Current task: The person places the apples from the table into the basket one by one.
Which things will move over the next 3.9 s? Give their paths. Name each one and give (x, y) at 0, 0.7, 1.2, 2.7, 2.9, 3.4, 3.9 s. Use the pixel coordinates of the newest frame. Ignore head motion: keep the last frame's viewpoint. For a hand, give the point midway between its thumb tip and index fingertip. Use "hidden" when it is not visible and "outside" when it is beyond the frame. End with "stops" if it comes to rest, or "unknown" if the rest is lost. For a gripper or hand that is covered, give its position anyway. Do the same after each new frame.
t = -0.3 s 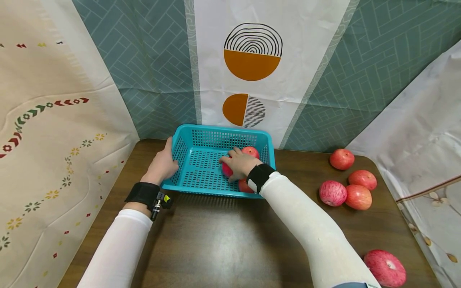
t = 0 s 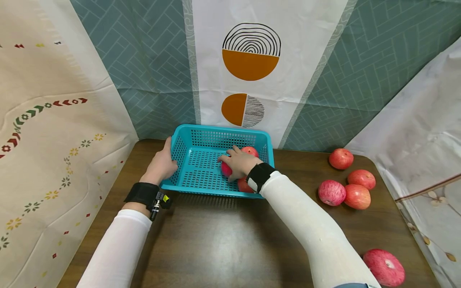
right hand: (220, 170) (221, 167) (228, 164) (260, 169) (264, 170) (282, 173) (305, 182)

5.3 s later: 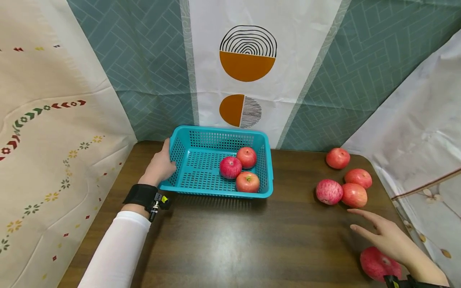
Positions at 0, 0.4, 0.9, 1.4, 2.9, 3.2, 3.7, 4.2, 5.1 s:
pinkish red apple: (380, 264) (380, 264) (380, 264) (376, 261) (362, 252) (354, 245) (333, 233) (322, 225) (300, 191)
right hand: (347, 219) (353, 235) (354, 246) (362, 241) (350, 241) (341, 233) (326, 220) (312, 211) (295, 185)

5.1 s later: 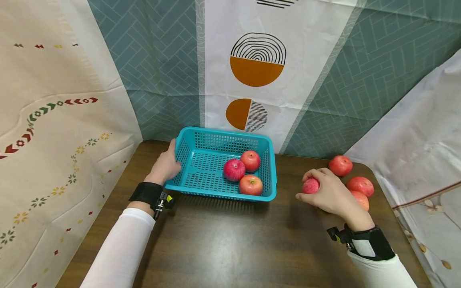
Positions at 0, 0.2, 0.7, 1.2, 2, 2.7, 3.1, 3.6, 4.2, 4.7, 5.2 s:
pinkish red apple: (316, 190) (307, 176) (281, 159) (261, 148) (241, 143) (233, 146) (231, 147) (230, 149) (228, 153) stops
right hand: (299, 189) (291, 173) (266, 156) (249, 150) (228, 144) (223, 145) (219, 147) (218, 147) (217, 151) (218, 151) (221, 151)

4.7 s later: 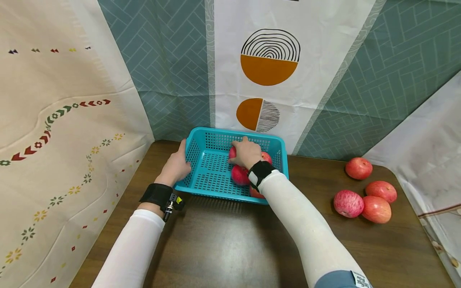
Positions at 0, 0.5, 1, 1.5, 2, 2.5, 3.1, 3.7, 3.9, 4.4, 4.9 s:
right hand: (228, 152) (231, 152) (231, 152) (232, 150) (235, 148) (243, 148) (257, 151) (288, 153) (306, 158) (331, 176) (337, 196)

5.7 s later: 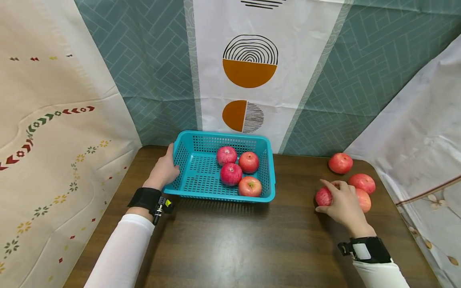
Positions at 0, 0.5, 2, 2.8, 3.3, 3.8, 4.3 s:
streaked pink apple: (327, 198) (324, 199) (320, 190) (287, 182) (269, 180) (230, 177) (211, 179)
right hand: (318, 195) (312, 199) (308, 188) (275, 177) (256, 176) (219, 176) (198, 181)

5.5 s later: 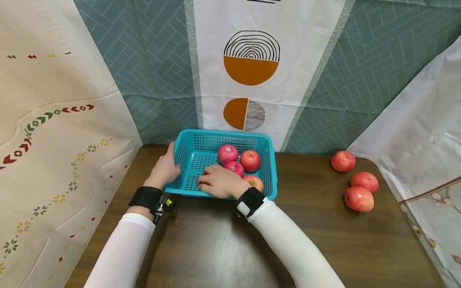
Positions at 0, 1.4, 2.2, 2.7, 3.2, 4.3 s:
right hand: (197, 187) (194, 184) (198, 183) (208, 185) (226, 192) (322, 185)

